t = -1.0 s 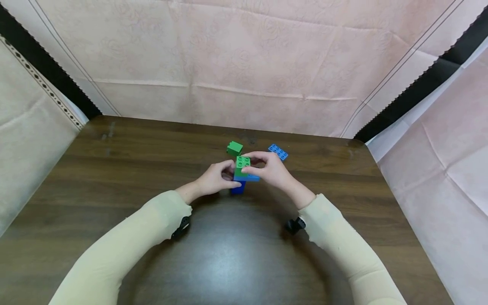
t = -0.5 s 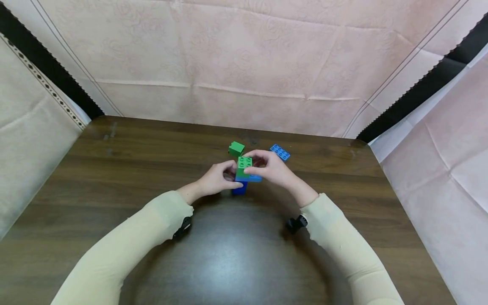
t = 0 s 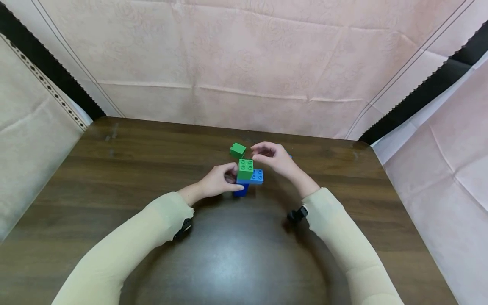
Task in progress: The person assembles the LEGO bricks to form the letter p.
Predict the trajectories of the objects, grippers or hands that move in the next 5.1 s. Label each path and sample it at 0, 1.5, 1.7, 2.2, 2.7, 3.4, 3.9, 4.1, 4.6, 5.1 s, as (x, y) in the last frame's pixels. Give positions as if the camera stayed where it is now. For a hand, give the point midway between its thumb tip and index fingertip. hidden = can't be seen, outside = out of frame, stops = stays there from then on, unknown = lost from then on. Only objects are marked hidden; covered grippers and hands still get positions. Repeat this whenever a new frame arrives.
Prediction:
green square LEGO brick: (238, 150) (238, 150) (236, 150) (240, 150) (247, 147) (259, 146) (262, 148) (265, 149) (267, 153) (265, 162)
right hand: (250, 153) (239, 150) (238, 151) (242, 150) (248, 147) (257, 145) (259, 147) (263, 147) (265, 154) (264, 162)

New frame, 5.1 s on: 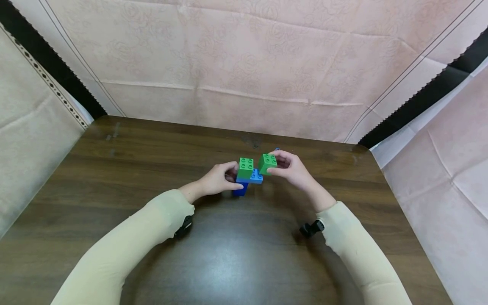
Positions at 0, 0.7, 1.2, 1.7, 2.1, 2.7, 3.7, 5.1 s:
right hand: (265, 164) (264, 166) (264, 165) (263, 167) (263, 168) (262, 170) (258, 168) (288, 148)

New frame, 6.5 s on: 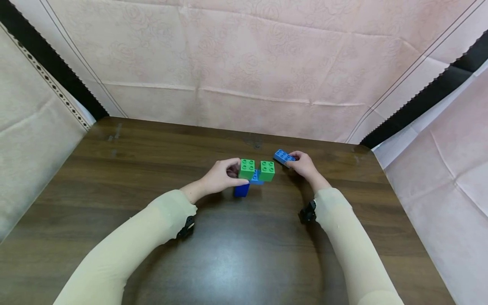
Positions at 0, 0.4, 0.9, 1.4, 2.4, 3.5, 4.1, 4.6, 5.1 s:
light blue long LEGO brick: (284, 158) (284, 157) (284, 154) (284, 153) (276, 146) (257, 159) stops
right hand: (286, 159) (285, 156) (285, 154) (285, 152) (277, 146) (259, 159) (257, 160) (258, 161) (256, 155)

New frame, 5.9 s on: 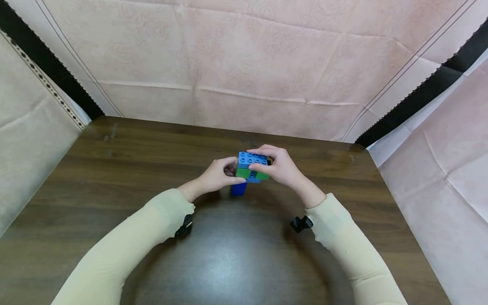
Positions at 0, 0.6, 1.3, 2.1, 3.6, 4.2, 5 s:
right hand: (246, 159) (248, 159) (246, 160) (247, 161) (257, 159) (241, 161) (244, 161)

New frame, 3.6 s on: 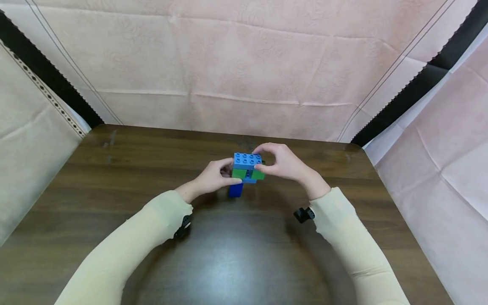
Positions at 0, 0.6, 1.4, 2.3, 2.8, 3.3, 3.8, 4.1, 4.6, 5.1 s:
blue and green LEGO stack: (240, 179) (240, 179) (240, 180) (239, 180) (240, 181) (241, 178) (242, 174) stops
green square LEGO brick: (258, 175) (259, 178) (258, 177) (259, 176) (261, 174) (263, 170) (264, 165) (266, 160) stops
light blue long LEGO brick: (247, 160) (246, 160) (248, 161) (248, 162) (248, 163) (250, 156) (252, 151) (255, 144) (253, 144) (253, 147)
left hand: (239, 174) (240, 174) (240, 175) (239, 176) (233, 190) (237, 186) (237, 181) stops
right hand: (252, 160) (236, 162) (239, 162) (251, 163) (251, 165) (254, 157) (257, 152) (261, 146) (259, 146) (259, 149)

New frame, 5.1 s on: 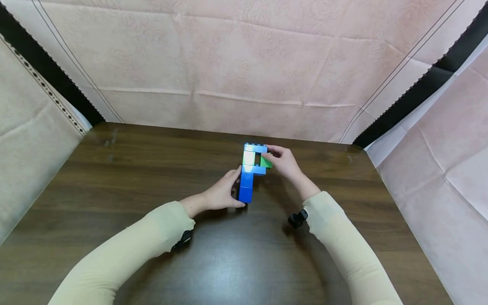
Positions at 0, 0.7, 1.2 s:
light blue long LEGO brick: (255, 147) (250, 153) (250, 157)
right hand: (262, 149) (259, 156) (258, 161)

